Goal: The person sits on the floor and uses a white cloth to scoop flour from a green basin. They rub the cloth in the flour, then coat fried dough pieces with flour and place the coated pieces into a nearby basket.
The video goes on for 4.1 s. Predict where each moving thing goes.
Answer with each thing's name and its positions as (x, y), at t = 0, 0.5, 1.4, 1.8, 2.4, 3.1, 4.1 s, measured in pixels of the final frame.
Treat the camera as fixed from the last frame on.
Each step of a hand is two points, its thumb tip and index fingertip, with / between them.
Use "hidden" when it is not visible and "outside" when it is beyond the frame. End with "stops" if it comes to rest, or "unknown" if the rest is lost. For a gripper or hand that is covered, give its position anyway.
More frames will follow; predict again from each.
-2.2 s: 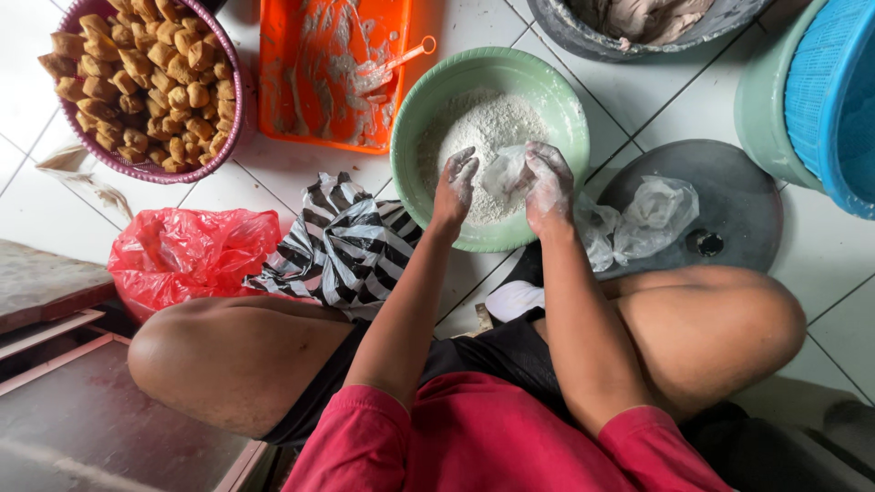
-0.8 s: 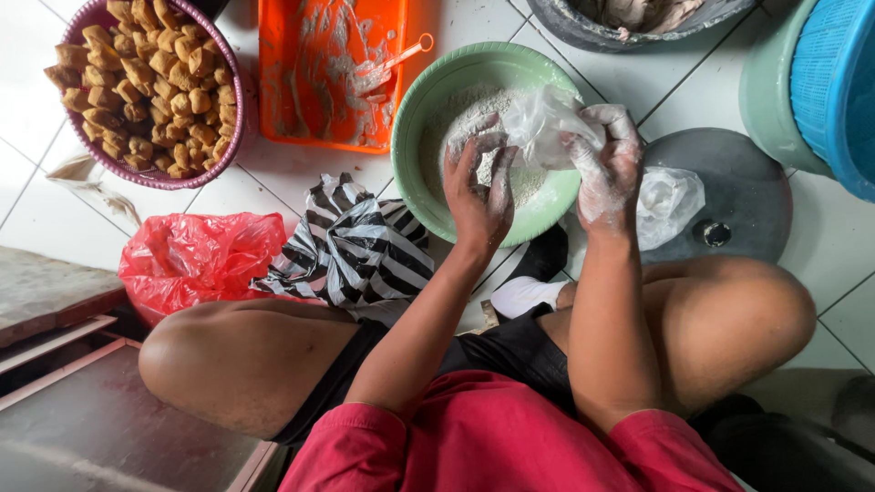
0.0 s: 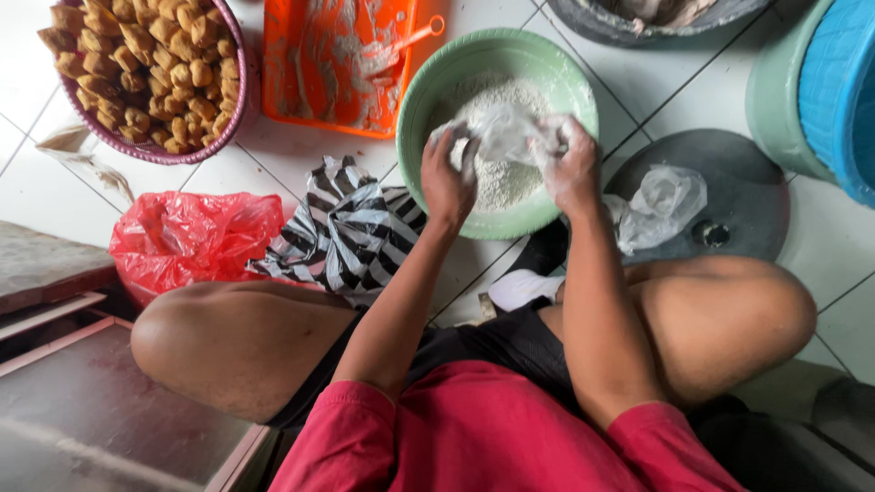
thin clear flour-dusted plastic bag: (506, 134) (506, 132) (510, 132) (509, 128) (546, 106) (512, 145) (549, 133)
left hand: (475, 143)/(467, 128) (469, 144)/(468, 132) (506, 156)/(491, 143) (496, 148)/(488, 140) (469, 163)/(468, 135) (490, 151)/(493, 151) (480, 144)/(481, 133)
right hand: (534, 142)/(538, 127) (537, 136)/(542, 127) (531, 150)/(550, 133) (513, 151)/(522, 153) (554, 129)/(563, 133) (539, 139)/(538, 135) (523, 145)/(527, 136)

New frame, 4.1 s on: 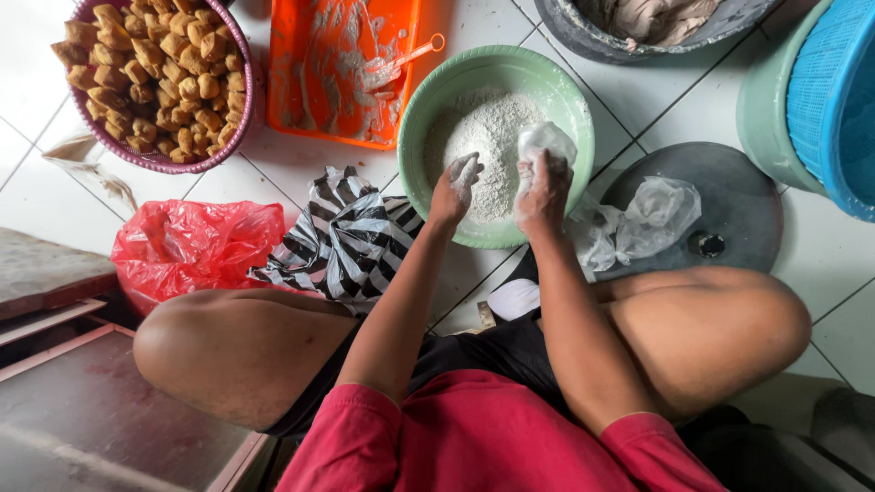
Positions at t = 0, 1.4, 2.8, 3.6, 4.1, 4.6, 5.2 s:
thin clear flour-dusted plastic bag: (545, 145) (495, 171) (497, 183) (522, 192) (604, 168) (636, 202) (661, 199)
black and white striped plastic bag: (343, 242) (343, 242) (343, 242) (343, 242) (356, 247) (391, 259) (386, 256)
left hand: (478, 155)/(479, 145) (475, 164)/(471, 168) (484, 185)/(483, 184) (499, 204)/(502, 195) (310, 188)/(309, 184) (419, 253)/(416, 248) (421, 243)/(414, 238)
right hand: (520, 156)/(524, 147) (512, 166)/(520, 161) (496, 183)/(507, 161) (542, 184)/(537, 169) (599, 151)/(604, 149) (621, 179)/(675, 178) (506, 213)/(514, 178)

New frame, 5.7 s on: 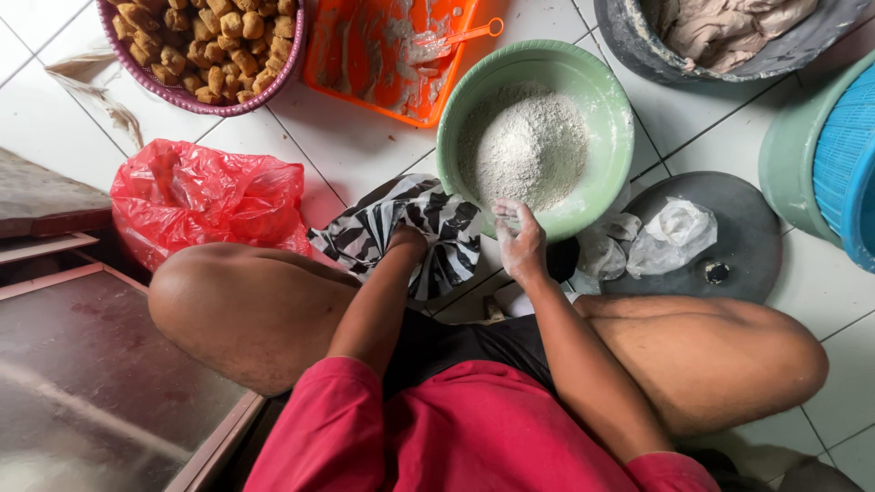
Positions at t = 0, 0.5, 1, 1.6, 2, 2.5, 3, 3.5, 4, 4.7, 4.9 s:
small plastic bag filled with white flour: hidden (394, 232) (475, 202) (545, 198) (539, 187) (525, 187) (533, 175) (527, 174) (546, 167) (544, 171) (538, 173)
black and white striped plastic bag: (402, 236) (411, 253) (390, 230) stops
left hand: (426, 246)/(425, 241) (365, 229)/(378, 208) (470, 198)/(475, 185) (551, 212)/(529, 190) (531, 204)/(509, 187) (506, 173)/(503, 156) (518, 159)/(515, 152) (512, 154)/(509, 149) (524, 162)/(513, 147) (527, 172)/(510, 147) (523, 175)/(511, 157)
right hand: (496, 214)/(494, 194) (441, 265)/(437, 242) (511, 221)/(502, 169) (547, 193)/(557, 192) (547, 184)/(554, 179) (526, 188)/(534, 174) (530, 178)/(546, 155) (524, 181)/(537, 163) (544, 157)/(571, 139) (541, 159)/(562, 148) (534, 166)/(557, 154)

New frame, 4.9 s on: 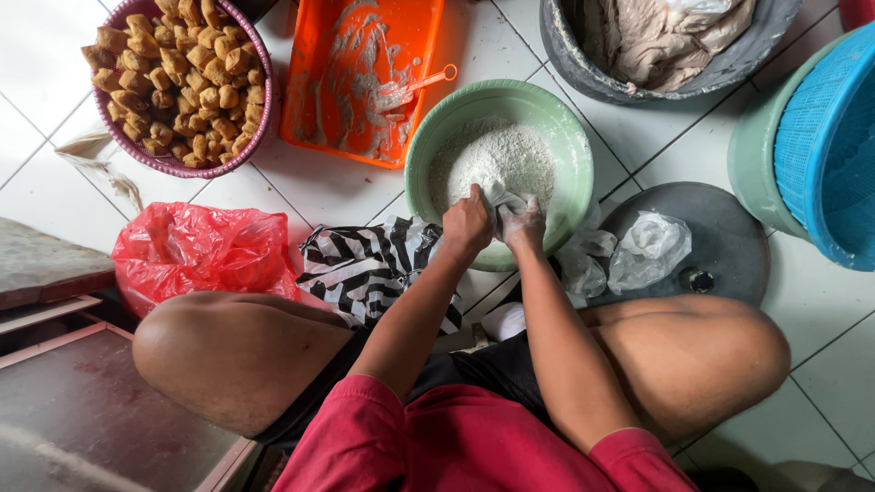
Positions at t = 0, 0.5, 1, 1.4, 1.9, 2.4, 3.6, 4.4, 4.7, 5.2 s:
small plastic bag filled with white flour: (502, 204) (500, 201) (508, 174) (502, 170) (506, 154) (505, 174) (507, 171) (523, 184) (526, 173) (523, 181)
left hand: (488, 206)/(476, 190) (484, 209)/(466, 185) (483, 201)/(466, 164) (487, 197)/(453, 157) (488, 177)/(506, 175) (473, 154)/(503, 161) (501, 174)/(484, 153) (508, 160)/(509, 146) (495, 162)/(508, 155) (345, 91)/(350, 82)
right hand: (493, 198)/(516, 184) (515, 195)/(519, 171) (538, 153)/(539, 140) (525, 136)/(544, 133) (529, 139)/(551, 130) (535, 175)/(546, 150) (532, 156)/(521, 134) (543, 152)/(544, 130) (554, 139)/(544, 130) (547, 147)/(537, 141)

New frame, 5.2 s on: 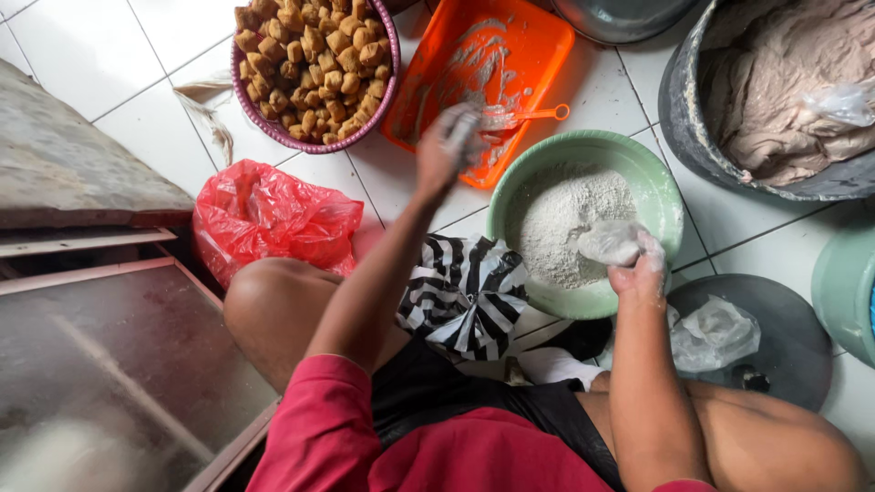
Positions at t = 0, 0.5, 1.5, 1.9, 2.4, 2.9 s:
handful of golden fried pieces: hidden hidden (332, 76) (361, 99) (347, 111) (310, 104)
handful of golden fried pieces: hidden hidden hidden hidden (377, 60) (371, 80)
left hand: (470, 117)/(474, 109) (396, 56)/(361, 11) (352, 73)/(331, 70) (388, 114)/(366, 84) (368, 120)/(356, 99) (328, 93)/(318, 86)
right hand: (645, 218)/(634, 208) (626, 226)/(612, 217) (624, 256)/(636, 250) (526, 157)/(544, 121) (380, 84)/(362, 60) (370, 91)/(366, 71)

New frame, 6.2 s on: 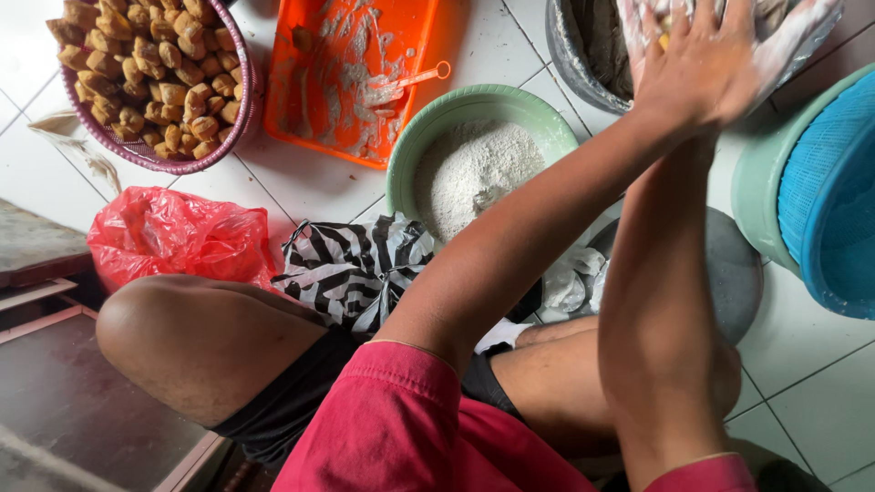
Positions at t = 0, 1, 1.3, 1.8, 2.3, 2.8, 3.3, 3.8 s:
black and white striped plastic bag: (355, 269) (355, 269) (355, 269) (355, 269) (367, 282) (350, 299) (326, 251) (310, 263)
left hand: (826, 15)/outside (347, 264)/(357, 238) (372, 263)/(383, 241) (374, 234)/(380, 223) (404, 318)/(405, 318) (398, 305)/(396, 305) (352, 283)/(350, 285) (450, 264)/(470, 254)

